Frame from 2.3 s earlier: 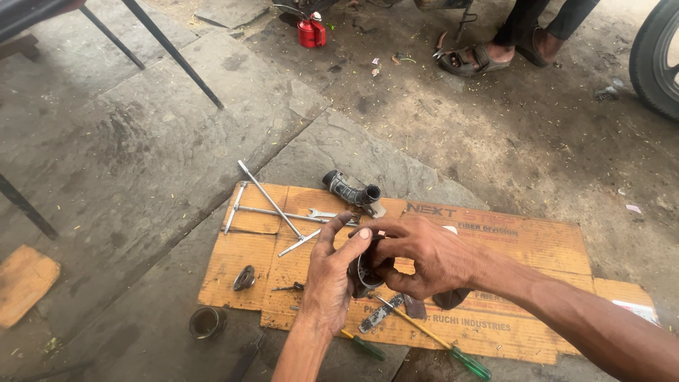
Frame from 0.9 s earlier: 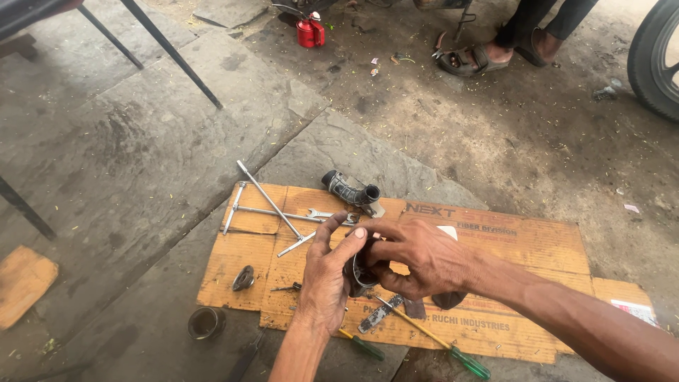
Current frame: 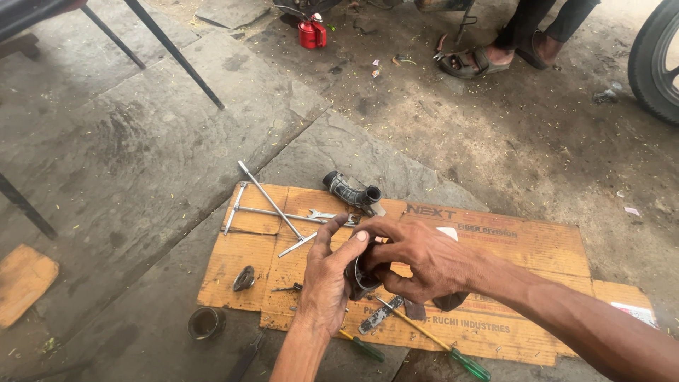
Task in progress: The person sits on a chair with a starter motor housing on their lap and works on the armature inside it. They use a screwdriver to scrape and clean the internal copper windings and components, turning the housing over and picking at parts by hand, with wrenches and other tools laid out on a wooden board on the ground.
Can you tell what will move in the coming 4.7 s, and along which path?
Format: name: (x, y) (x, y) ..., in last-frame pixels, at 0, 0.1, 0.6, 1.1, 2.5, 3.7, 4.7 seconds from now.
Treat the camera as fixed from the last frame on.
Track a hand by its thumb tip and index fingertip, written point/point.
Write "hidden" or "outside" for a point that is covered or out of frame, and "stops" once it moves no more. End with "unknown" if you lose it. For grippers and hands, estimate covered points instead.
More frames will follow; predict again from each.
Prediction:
round metal starter motor housing: (361, 271) (361, 270) (361, 270) (361, 263) (358, 251) (318, 218) (324, 222)
left hand: (360, 234)/(349, 216) (360, 233)/(349, 217) (359, 234)/(349, 216) (350, 228)/(345, 212) (337, 223)/(338, 213) (279, 217)/(292, 190) (291, 218)/(299, 196)
right hand: (391, 280)/(376, 273) (390, 282)/(376, 273) (390, 279)/(377, 270) (382, 262)/(380, 250) (373, 255)/(365, 235) (327, 224)/(330, 213) (334, 227)/(333, 214)

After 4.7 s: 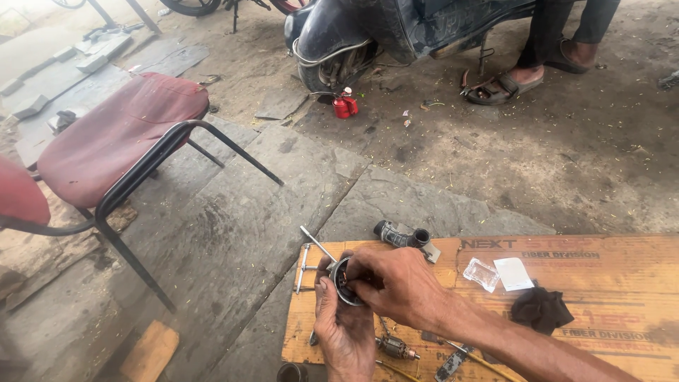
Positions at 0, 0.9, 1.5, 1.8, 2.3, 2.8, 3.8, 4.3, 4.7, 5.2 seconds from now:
round metal starter motor housing: (350, 281) (354, 280) (357, 278) (359, 278) (365, 290) (373, 295) stops
left hand: (320, 282)/(328, 258) (331, 278)/(327, 257) (338, 277)/(333, 259) (347, 277)/(339, 261) (329, 275)/(346, 260) (339, 272)/(350, 262) (333, 271)/(350, 262) (333, 271)/(347, 262) (334, 270)/(347, 262) (340, 270)/(352, 264)
right hand: (357, 286)/(354, 274) (354, 280)/(351, 260) (361, 283)/(362, 267) (364, 281)/(371, 274) (377, 283)/(356, 277) (382, 286)/(363, 278) (365, 278)/(367, 266) (395, 297)/(372, 293) stops

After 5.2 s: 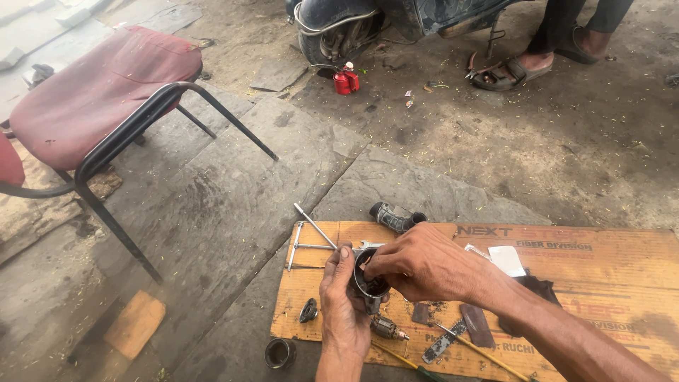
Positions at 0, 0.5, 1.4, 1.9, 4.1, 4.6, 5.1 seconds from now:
round metal starter motor housing: (370, 275) (370, 277) (373, 277) (369, 279) (363, 282) (326, 299) (318, 318)
right hand: (395, 281)/(370, 274) (387, 283)/(370, 278) (385, 283)/(385, 280) (380, 280)/(375, 277) (362, 296)/(367, 268) (326, 313)/(324, 284) (331, 345)/(333, 296)

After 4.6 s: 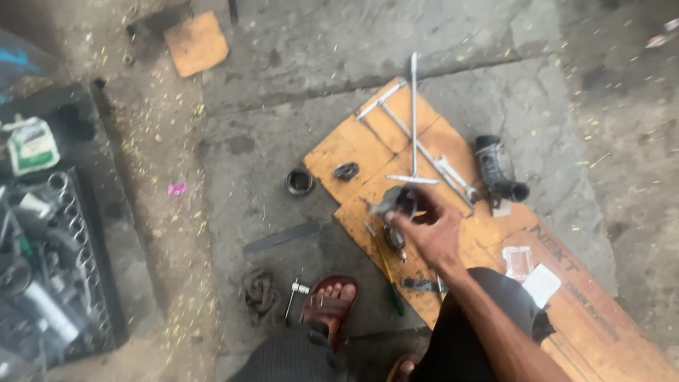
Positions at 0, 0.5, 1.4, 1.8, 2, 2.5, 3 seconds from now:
round metal starter motor housing: (398, 205) (417, 258) (523, 314) (511, 314) (509, 314) (502, 309) (499, 324)
right hand: (390, 220)/(404, 188) (408, 290)/(455, 254) (527, 333)/(539, 317) (512, 343)/(527, 325) (513, 337)/(524, 318) (520, 343)/(510, 314) (517, 354)/(511, 337)

